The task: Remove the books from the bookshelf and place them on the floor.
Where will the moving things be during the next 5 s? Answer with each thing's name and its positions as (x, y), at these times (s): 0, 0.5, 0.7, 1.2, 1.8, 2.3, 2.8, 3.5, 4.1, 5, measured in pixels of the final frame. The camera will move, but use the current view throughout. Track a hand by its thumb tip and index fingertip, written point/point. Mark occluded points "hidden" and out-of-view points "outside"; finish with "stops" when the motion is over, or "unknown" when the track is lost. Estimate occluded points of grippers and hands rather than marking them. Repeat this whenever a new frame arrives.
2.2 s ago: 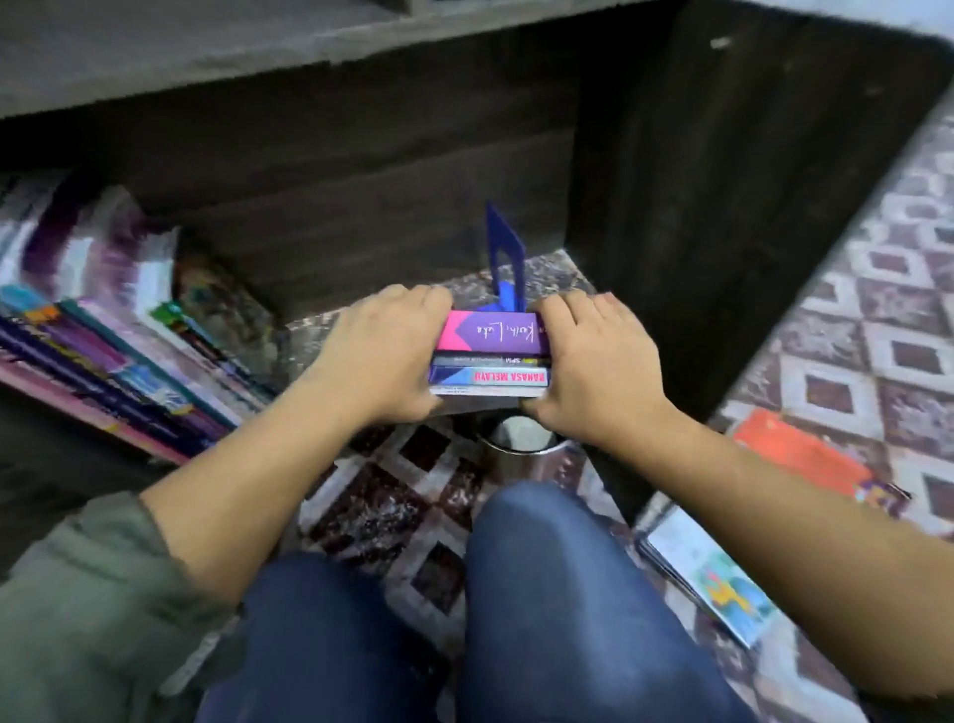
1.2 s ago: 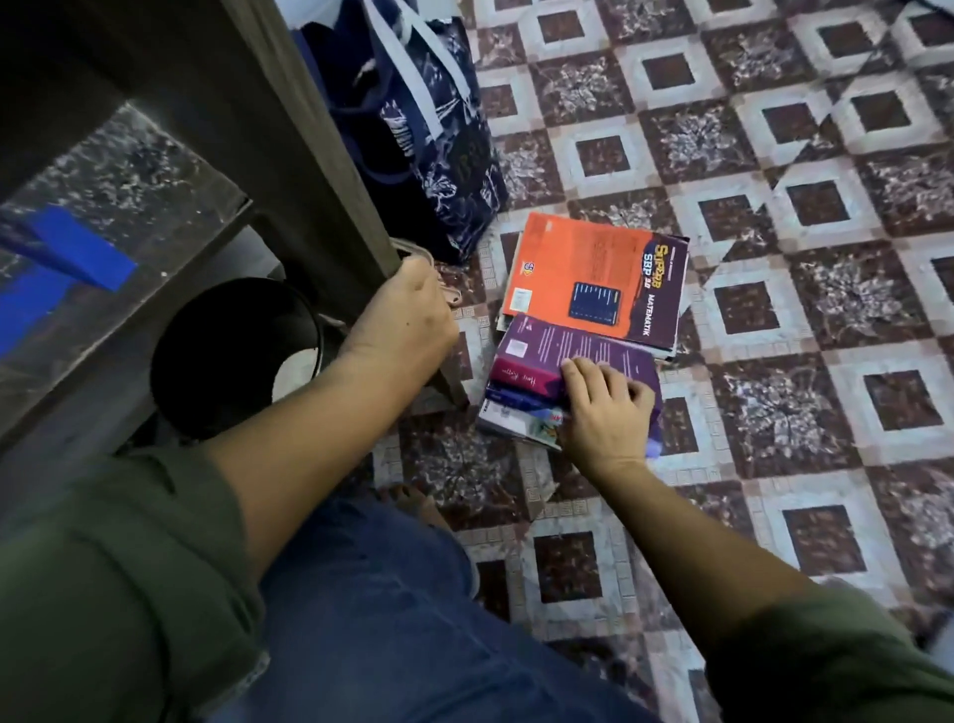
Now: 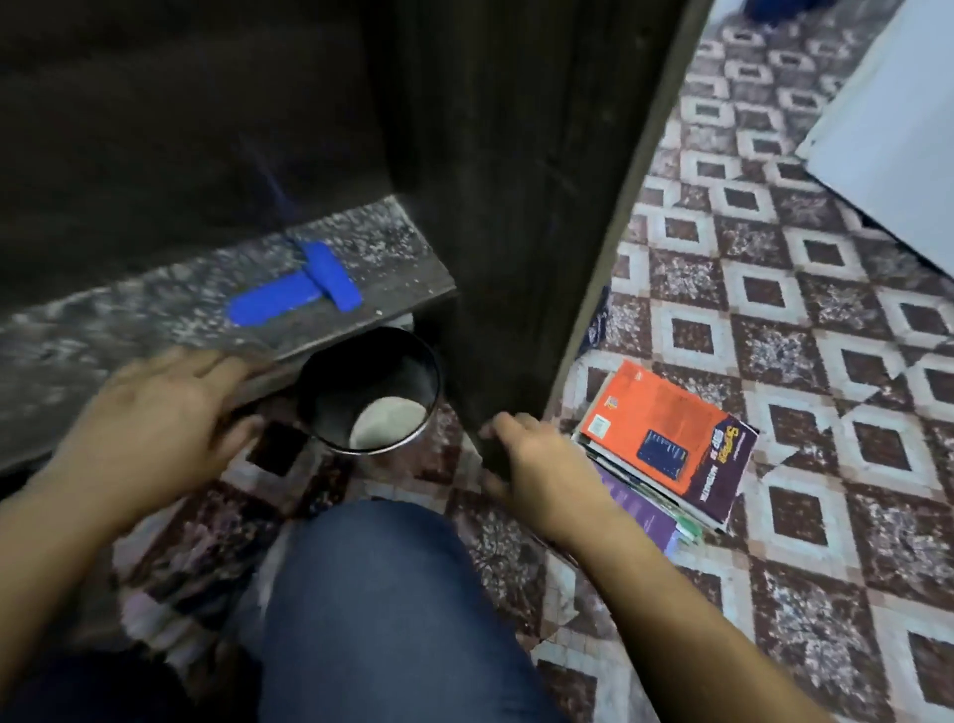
bunch of books with colourful comic cover: outside outside outside outside outside outside outside outside outside (214, 455)
left hand: (243, 437)/(247, 376) outside outside outside outside outside outside outside outside (88, 458)/(83, 403)
right hand: (480, 472)/(488, 433) outside outside outside outside outside outside outside outside (247, 482)/(233, 383)

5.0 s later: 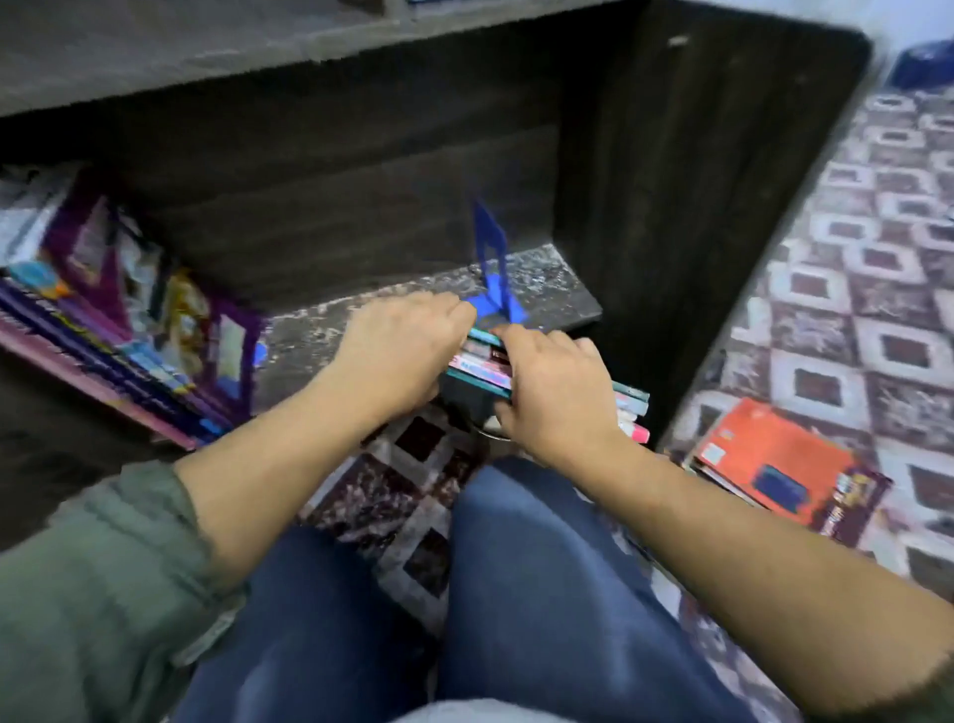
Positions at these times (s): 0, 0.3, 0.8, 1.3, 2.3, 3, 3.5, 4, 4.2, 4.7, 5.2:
bunch of books with colourful comic cover: (514, 376) (650, 444) (777, 539) (758, 492) (762, 482) stops
bunch of books with pink cover: (82, 380) (82, 380) (82, 380) (82, 380) (82, 380) (82, 380) (82, 380) (34, 370) (21, 347) (156, 272) (296, 332)
bunch of books with navy Pengajian Am cover: (97, 358) (97, 358) (97, 358) (97, 358) (97, 358) (97, 358) (97, 358) (22, 334) (16, 315) (164, 277) (310, 387)
bunch of light blue and purple books: (149, 321) (149, 321) (149, 321) (149, 321) (149, 321) (149, 321) (149, 321) (188, 337) (187, 335) (271, 303) (405, 393)
left hand: (425, 378)/(442, 343) (609, 431)/(637, 407) (706, 387)/(717, 379) (682, 403)/(671, 415) (408, 382)/(403, 342) (68, 347)/(10, 259) (49, 320)/outside (43, 318)/outside (81, 309)/outside (255, 338)/(169, 307) (372, 424)/(354, 365)
right hand: (504, 408)/(507, 345) (665, 471)/(689, 433) (804, 557)/(820, 520) (761, 506)/(759, 486) (513, 392)/(511, 359) (163, 330)/(81, 243) (109, 283)/(29, 227) (97, 283)/(9, 224) (96, 282)/(37, 227) (200, 243)/(112, 216) (434, 362)/(409, 325)

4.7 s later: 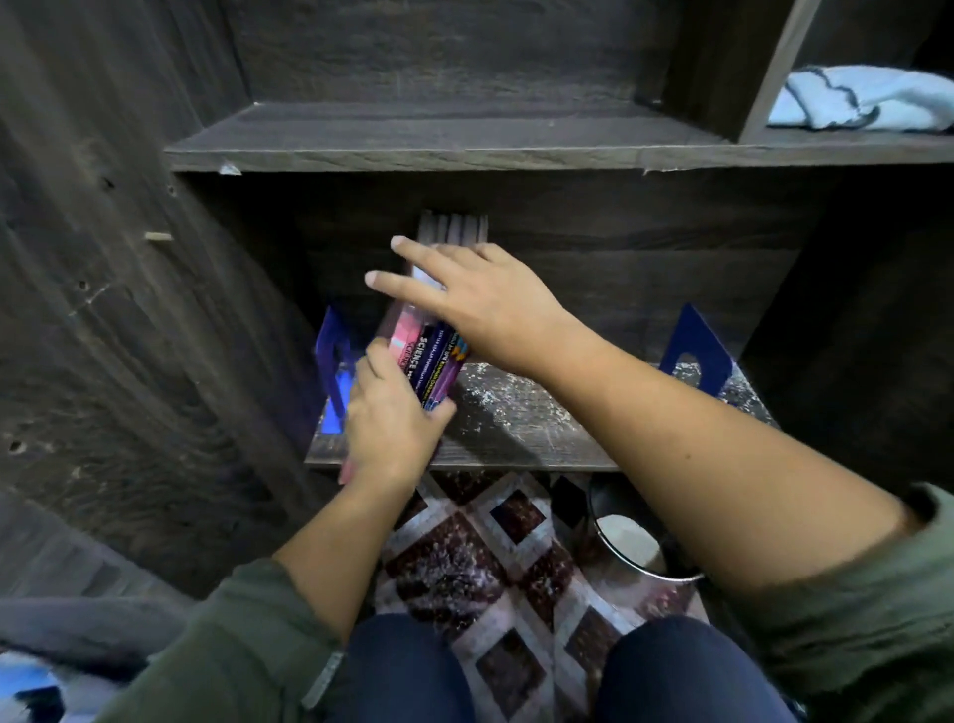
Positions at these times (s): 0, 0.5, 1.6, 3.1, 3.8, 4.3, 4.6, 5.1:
bunch of books with pink cover: (414, 335) (470, 399) (478, 404) (470, 410) (552, 380) (917, 617) outside outside
bunch of books with navy Pengajian Am cover: (435, 350) (482, 471) (509, 481) (530, 464) stops
bunch of light blue and purple books: (455, 361) (547, 483) (505, 490) stops
left hand: (451, 405)/(387, 356) (521, 517)/(517, 447) (473, 494)/(482, 420) (477, 505)/(490, 448) (496, 392)/(537, 357) (843, 579)/(899, 574) outside outside
right hand: (451, 311)/(387, 270) (605, 471)/(587, 422) (538, 493)/(542, 423) (555, 486)/(552, 439) (593, 413)/(602, 372) (933, 648)/(930, 600) outside outside

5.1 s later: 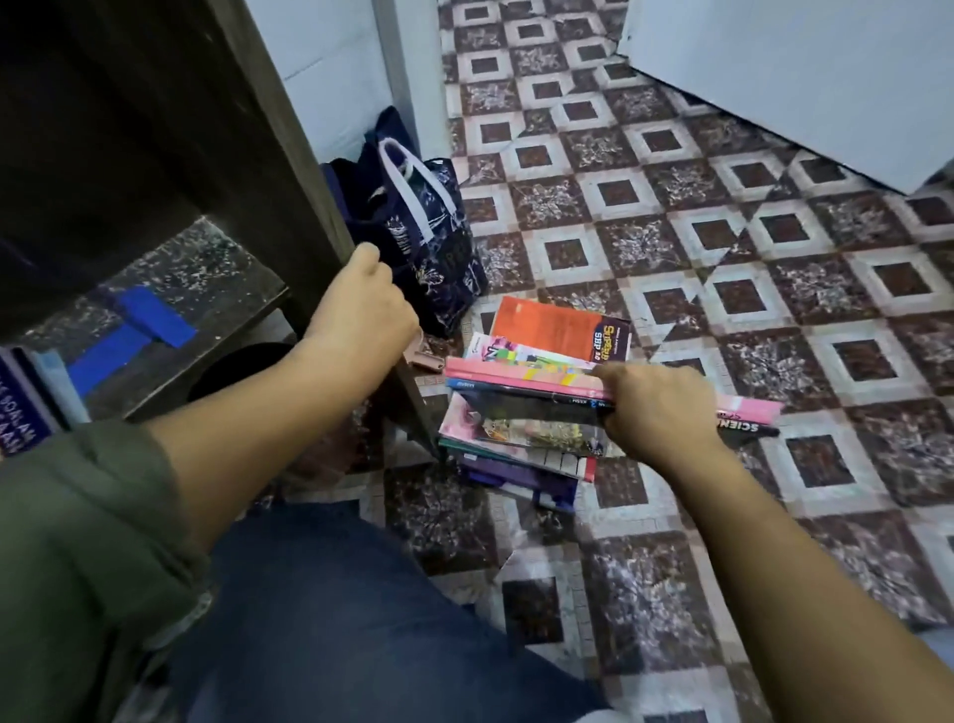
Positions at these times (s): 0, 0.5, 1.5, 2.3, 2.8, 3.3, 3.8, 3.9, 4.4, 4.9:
bunch of books with pink cover: (596, 395) (539, 365) (488, 325) stops
bunch of books with navy Pengajian Am cover: (18, 410) (18, 410) (18, 410) outside outside outside outside outside outside outside
left hand: (383, 319)/(382, 321) (355, 357)/(367, 363) outside outside outside outside outside outside outside outside
right hand: (611, 393)/(595, 372) (547, 396)/(533, 362) (154, 477)/(136, 437) outside (15, 561)/outside outside outside outside outside outside

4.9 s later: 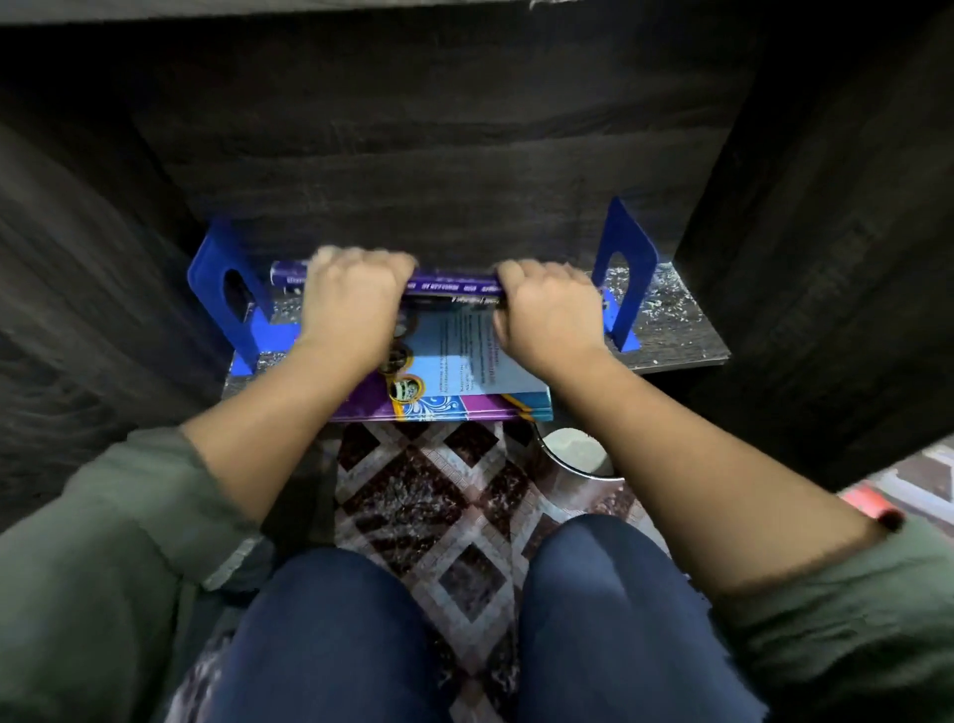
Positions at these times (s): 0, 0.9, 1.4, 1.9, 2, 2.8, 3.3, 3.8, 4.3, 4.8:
bunch of books with navy Pengajian Am cover: (440, 286) outside outside outside (953, 589) stops
bunch of light blue and purple books: (444, 365) (444, 365) (444, 365) (444, 365) (444, 365) (428, 358) (436, 335) (451, 311) (669, 387) outside
left hand: (380, 294)/(397, 274) outside (862, 457)/(841, 458) (891, 459)/(860, 463) (935, 475)/(877, 470) (399, 427)/(420, 382) (402, 378)/(426, 360) (395, 314)/(403, 295) (647, 342)/(657, 336) outside
right hand: (493, 306)/(505, 272) outside outside (853, 654)/(881, 599) (842, 646)/(864, 606) (520, 425)/(503, 380) (504, 381)/(497, 362) (525, 317)/(505, 284) (735, 400)/(718, 380) outside

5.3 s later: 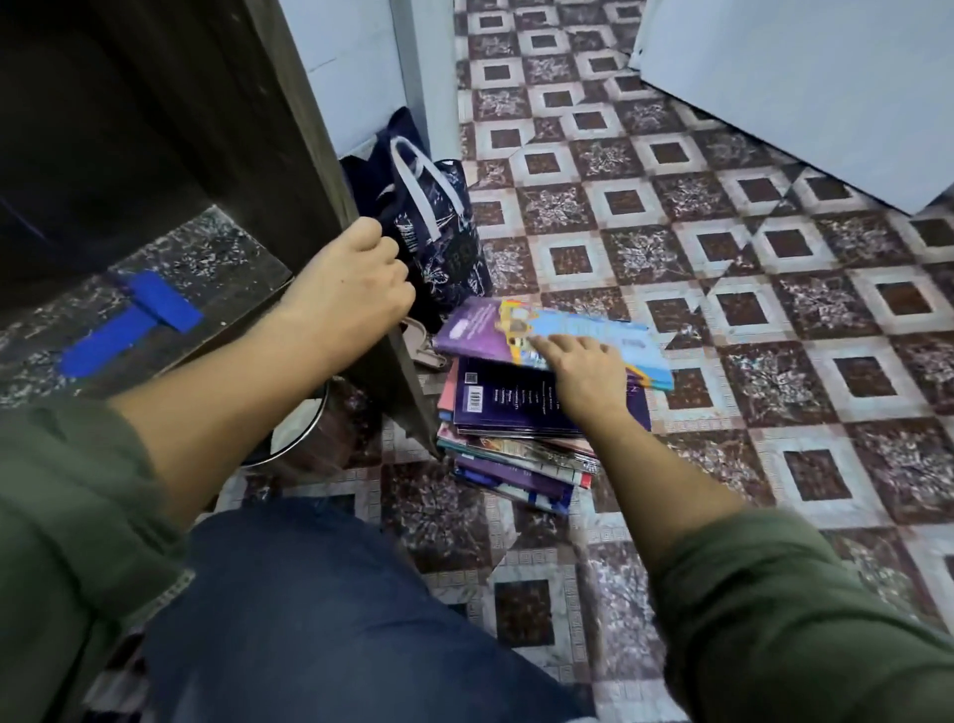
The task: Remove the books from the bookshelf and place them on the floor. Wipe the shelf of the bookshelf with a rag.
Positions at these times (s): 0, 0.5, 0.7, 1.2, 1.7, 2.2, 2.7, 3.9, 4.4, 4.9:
bunch of light blue and purple books: (552, 340) (541, 382) (522, 364) (522, 364) (522, 364) (522, 364) (522, 364) (522, 364) (522, 364) hidden
blue metal bookend: (137, 306) (137, 306) (137, 306) (88, 272) (54, 291) (3, 319) (107, 552) (136, 518) (95, 551) (95, 551)
left hand: (350, 292)/(347, 311) (371, 287)/(365, 299) (255, 375)/(271, 365) (24, 499)/outside (6, 498)/outside outside outside outside outside outside
right hand: (562, 365)/(536, 338) (513, 438)/(509, 417) (384, 430)/(381, 418) (36, 269)/(59, 227) outside/(8, 244) outside (48, 537)/(70, 510) (139, 543)/(158, 512) (52, 500)/outside (4, 508)/outside

